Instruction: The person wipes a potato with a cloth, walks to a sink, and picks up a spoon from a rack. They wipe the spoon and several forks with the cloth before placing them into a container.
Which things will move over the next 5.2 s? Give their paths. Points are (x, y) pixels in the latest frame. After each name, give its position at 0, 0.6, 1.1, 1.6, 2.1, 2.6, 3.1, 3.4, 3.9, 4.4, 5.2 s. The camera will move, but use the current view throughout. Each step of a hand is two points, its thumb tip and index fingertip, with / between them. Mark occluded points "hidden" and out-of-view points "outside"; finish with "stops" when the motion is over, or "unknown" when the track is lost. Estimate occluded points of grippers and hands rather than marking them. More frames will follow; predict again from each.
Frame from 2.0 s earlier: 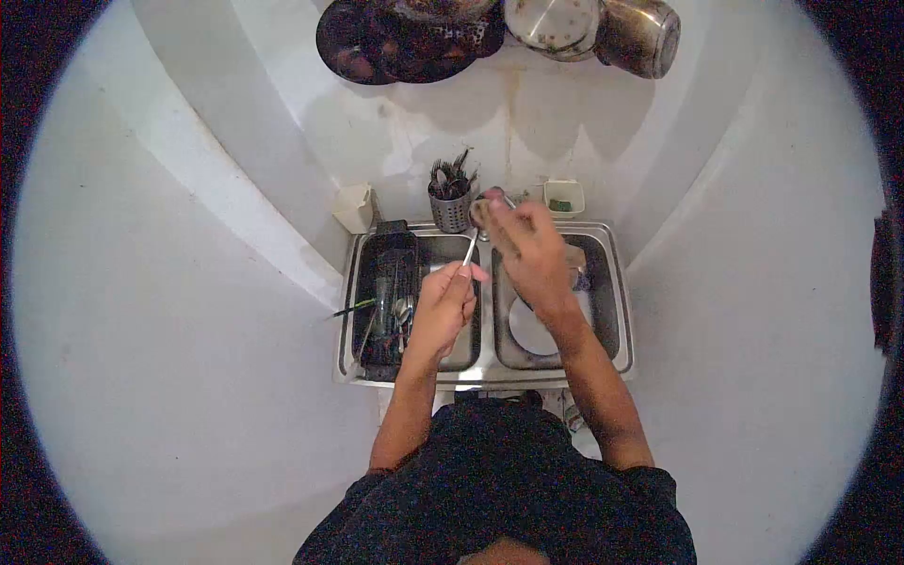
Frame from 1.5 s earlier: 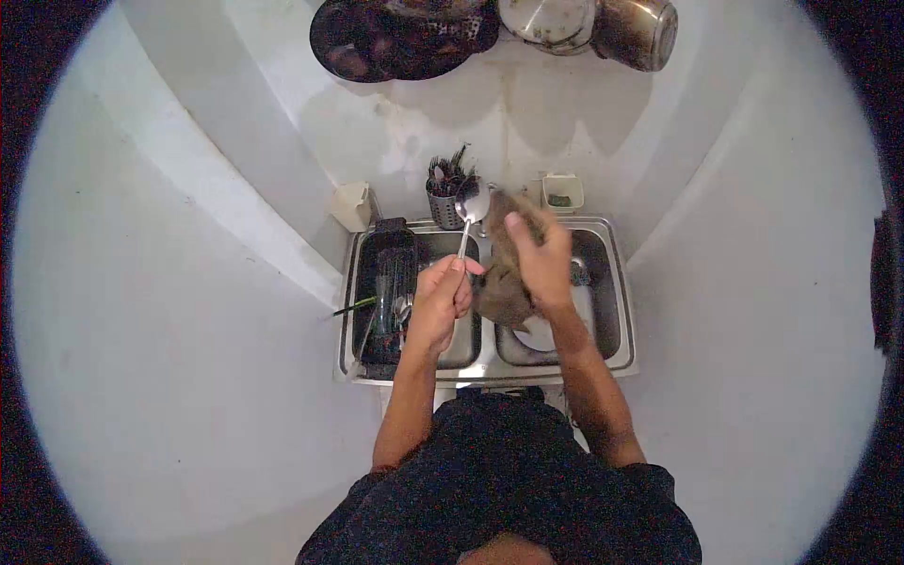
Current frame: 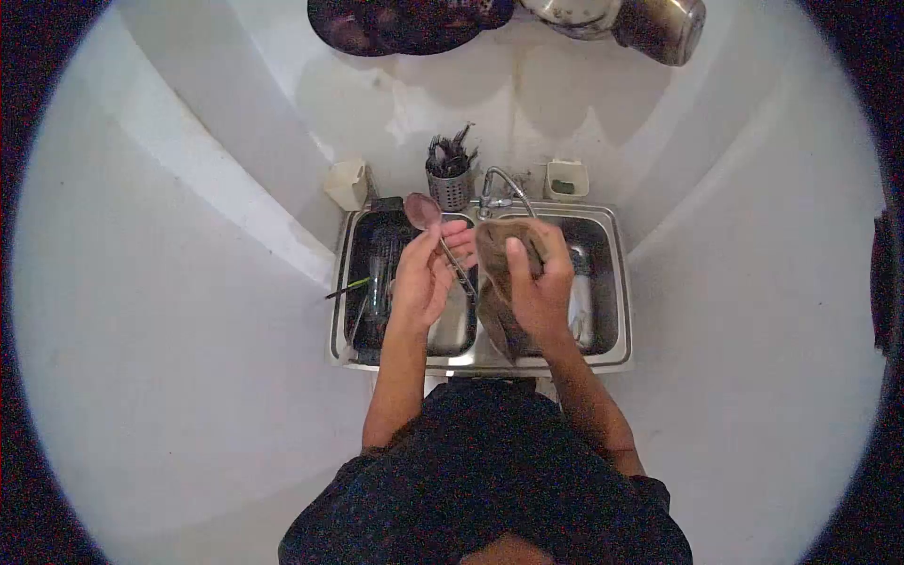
brown cloth: (500, 277) (468, 279) (491, 288) (477, 306) (477, 299) (496, 284) (502, 282) (488, 311) (479, 346) (544, 384) (636, 416)
metal spoon: (441, 243) (419, 234) (408, 237) (457, 242) (460, 237) (507, 217) (504, 218) (469, 236) (387, 208) (400, 155) hidden
left hand: (431, 223)/(460, 226) (408, 225)/(438, 216) (391, 218)/(420, 216) (456, 232)/(479, 227) (461, 236)/(474, 225) (481, 271)/(478, 277) (483, 278)/(483, 280) (472, 248)/(482, 246) (381, 193)/(399, 191) (405, 155)/(404, 152) (378, 194)/(376, 200)
right hand: (514, 242)/(519, 226) (457, 291)/(438, 258) (499, 254)/(496, 250) (469, 268)/(467, 255) (464, 280)/(466, 264) (496, 249)/(493, 246) (499, 242)/(490, 239) (472, 269)/(471, 264) (469, 340)/(467, 337) (578, 397)/(566, 386) (711, 429)/(713, 407)

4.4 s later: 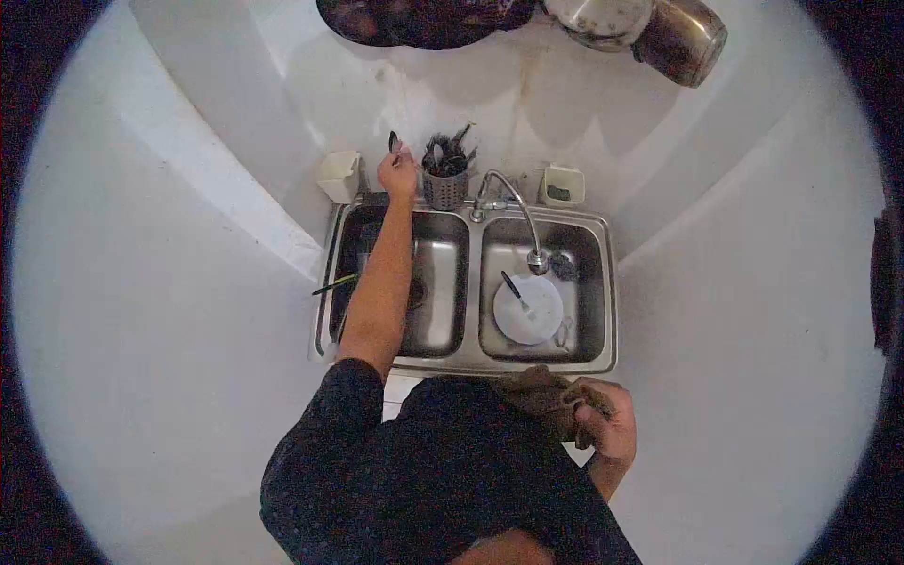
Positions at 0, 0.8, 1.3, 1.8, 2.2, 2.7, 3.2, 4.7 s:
brown cloth: (545, 400) (626, 428) (645, 425) (650, 444) (648, 424) (523, 297) (450, 241) (456, 317)
metal spoon: hidden hidden hidden (385, 289) (368, 254) (398, 220) (426, 222) (451, 254)
left hand: (405, 152)/(404, 148) (372, 189)/(369, 195) (384, 284)/(379, 284) (386, 293)/(380, 290) (369, 250)/(361, 252) (390, 210)/(394, 213) (428, 254)/(439, 232) (453, 264)/(436, 221)
right hand: (580, 414)/(565, 401) (698, 445)/(699, 423) (721, 435)/(721, 406) (715, 446)/(717, 425) (718, 417)/(714, 394) (537, 284)/(560, 241) (434, 243)/(429, 219) (450, 258)/(448, 245)

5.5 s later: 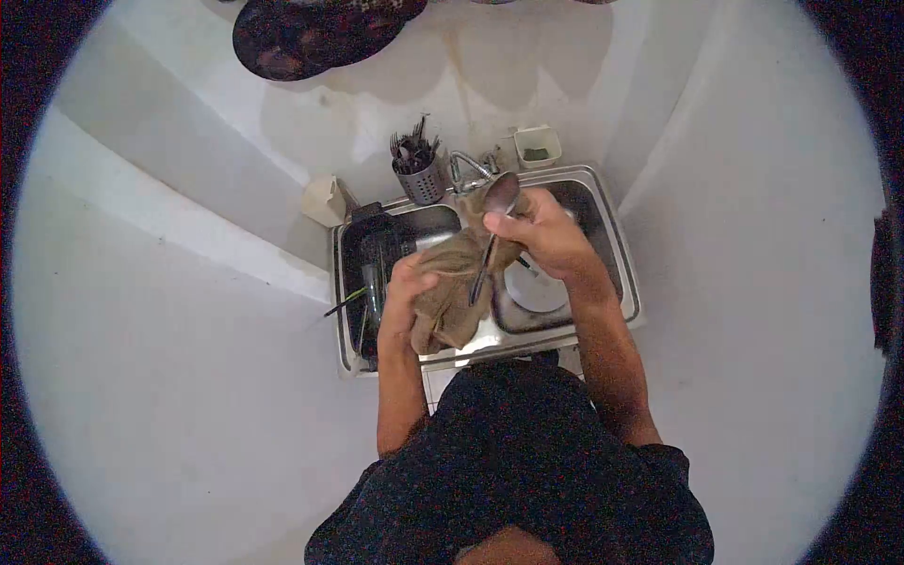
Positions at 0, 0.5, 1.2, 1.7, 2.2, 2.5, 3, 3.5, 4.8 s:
brown cloth: (455, 280) (474, 279) (483, 260) (496, 263) (479, 292) (474, 309) (489, 270) (441, 279) (484, 264)
metal spoon: (492, 234) (477, 219) (517, 200) (487, 210) (453, 221) (422, 239) (386, 250) (403, 238) (442, 252)
left hand: (433, 279)/(443, 253) (485, 261)/(459, 233) (475, 302)/(457, 258) (470, 268)/(474, 271) (421, 237)/(432, 225) (423, 234)/(448, 232) (367, 241)/(395, 234) (382, 237)/(425, 219) (439, 254)/(462, 257)
right hand: (490, 217)/(484, 211) (466, 218)/(463, 211) (514, 179)/(511, 176) (489, 193)/(484, 204) (458, 235)/(443, 244) (435, 264)/(440, 278) (472, 225)/(476, 224) (441, 289)/(423, 266) (466, 219)/(454, 206)

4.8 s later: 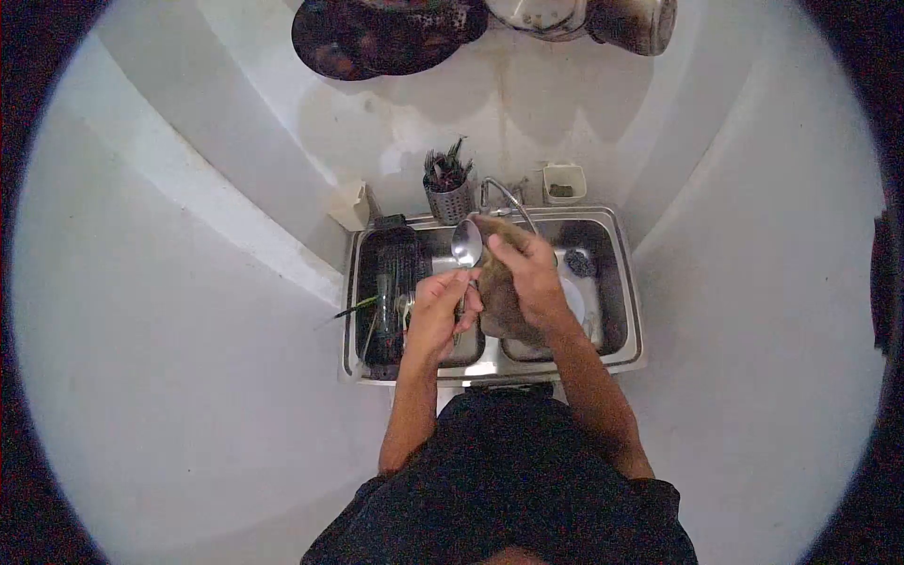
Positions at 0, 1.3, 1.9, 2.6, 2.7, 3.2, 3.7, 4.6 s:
brown cloth: (503, 285) (480, 320) (449, 325) (448, 344) (452, 353) (502, 371) (504, 354) (513, 351)
metal spoon: (465, 268) (448, 250) (409, 263) (359, 231) (370, 221) (412, 168) hidden hidden
left hand: (462, 270)/(482, 276) (449, 262)/(466, 275) (404, 259)/(425, 245) (354, 222)/(365, 210) (368, 212)/(374, 203) (419, 172)/(415, 164) (419, 186)/(413, 181) (403, 302)/(401, 298)
right hand: (492, 240)/(482, 227) (464, 290)/(447, 247) (457, 282)/(446, 245) (435, 345)/(441, 330) (447, 356)/(451, 338) (505, 376)/(510, 359) (509, 360)/(516, 346) (518, 356)/(530, 345)

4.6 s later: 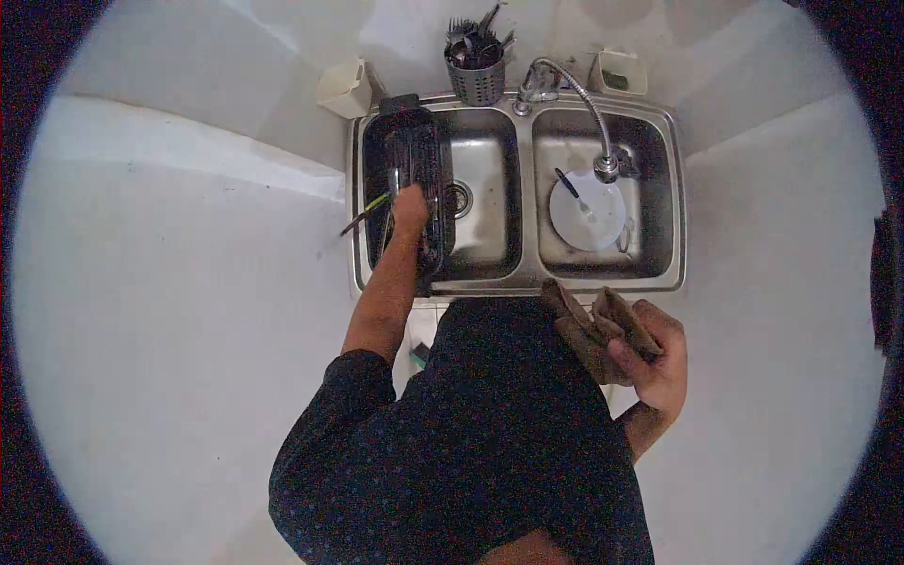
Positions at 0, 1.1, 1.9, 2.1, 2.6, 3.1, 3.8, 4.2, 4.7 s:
brown cloth: (599, 332) (579, 375) (568, 389) (570, 392) (575, 390) (570, 347) (563, 292) (592, 309) (543, 318)
blue-handled forks: hidden hidden (425, 213) (426, 210) (414, 189) (418, 206) (520, 280) (521, 269) (462, 223)
left hand: (420, 199)/(417, 194) (426, 204)/(418, 202) (429, 218)/(420, 209) (431, 215)/(421, 208) (418, 181)/(409, 181) (416, 194)/(425, 200) (539, 266)/(548, 258) (531, 275)/(546, 242) (442, 204)/(465, 193)
right hand: (609, 347)/(616, 322) (584, 392)/(594, 359) (578, 411)/(587, 382) (580, 416)/(591, 392) (582, 409)/(591, 383) (569, 348)/(572, 319) (548, 249)/(534, 212) (594, 261)/(577, 231) (555, 314)/(527, 284)

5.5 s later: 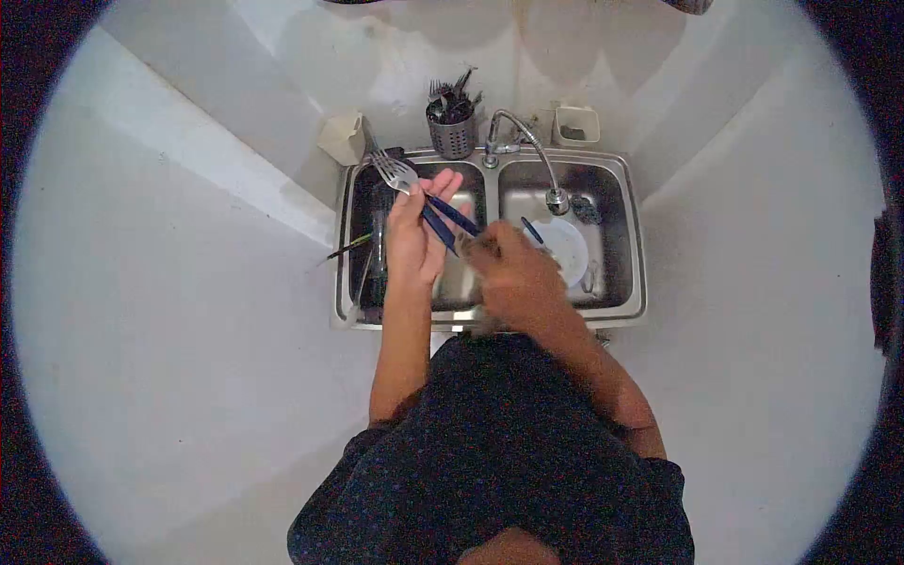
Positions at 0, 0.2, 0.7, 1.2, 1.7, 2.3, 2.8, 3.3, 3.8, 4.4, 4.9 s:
brown cloth: (483, 275) (497, 224) (465, 233) (478, 213) (487, 250) (495, 256) (499, 263) (493, 235) (483, 257) (508, 260) (489, 207)
blue-handled forks: (422, 201) (430, 199) (423, 196) (440, 194) (436, 206) (463, 197) (465, 204) (467, 201) (472, 221) (441, 203) (476, 222)
left hand: (413, 185)/(431, 182) (419, 186)/(436, 180) (416, 177)/(443, 171) (439, 172)/(464, 156) (439, 174)/(460, 160) (457, 191)/(483, 181) (456, 190)/(495, 181) (464, 204)/(484, 196) (427, 188)/(488, 192) (432, 185)/(462, 199) (487, 221)/(494, 226)
right hand: (489, 267)/(469, 241) (496, 229)/(485, 195) (476, 253)/(457, 224) (477, 219)/(474, 181) (461, 245)/(471, 215) (477, 231)/(475, 210) (486, 229)/(486, 212) (503, 212)/(494, 170) (483, 237)/(463, 207) (532, 217)/(517, 191) (493, 204)/(468, 167)

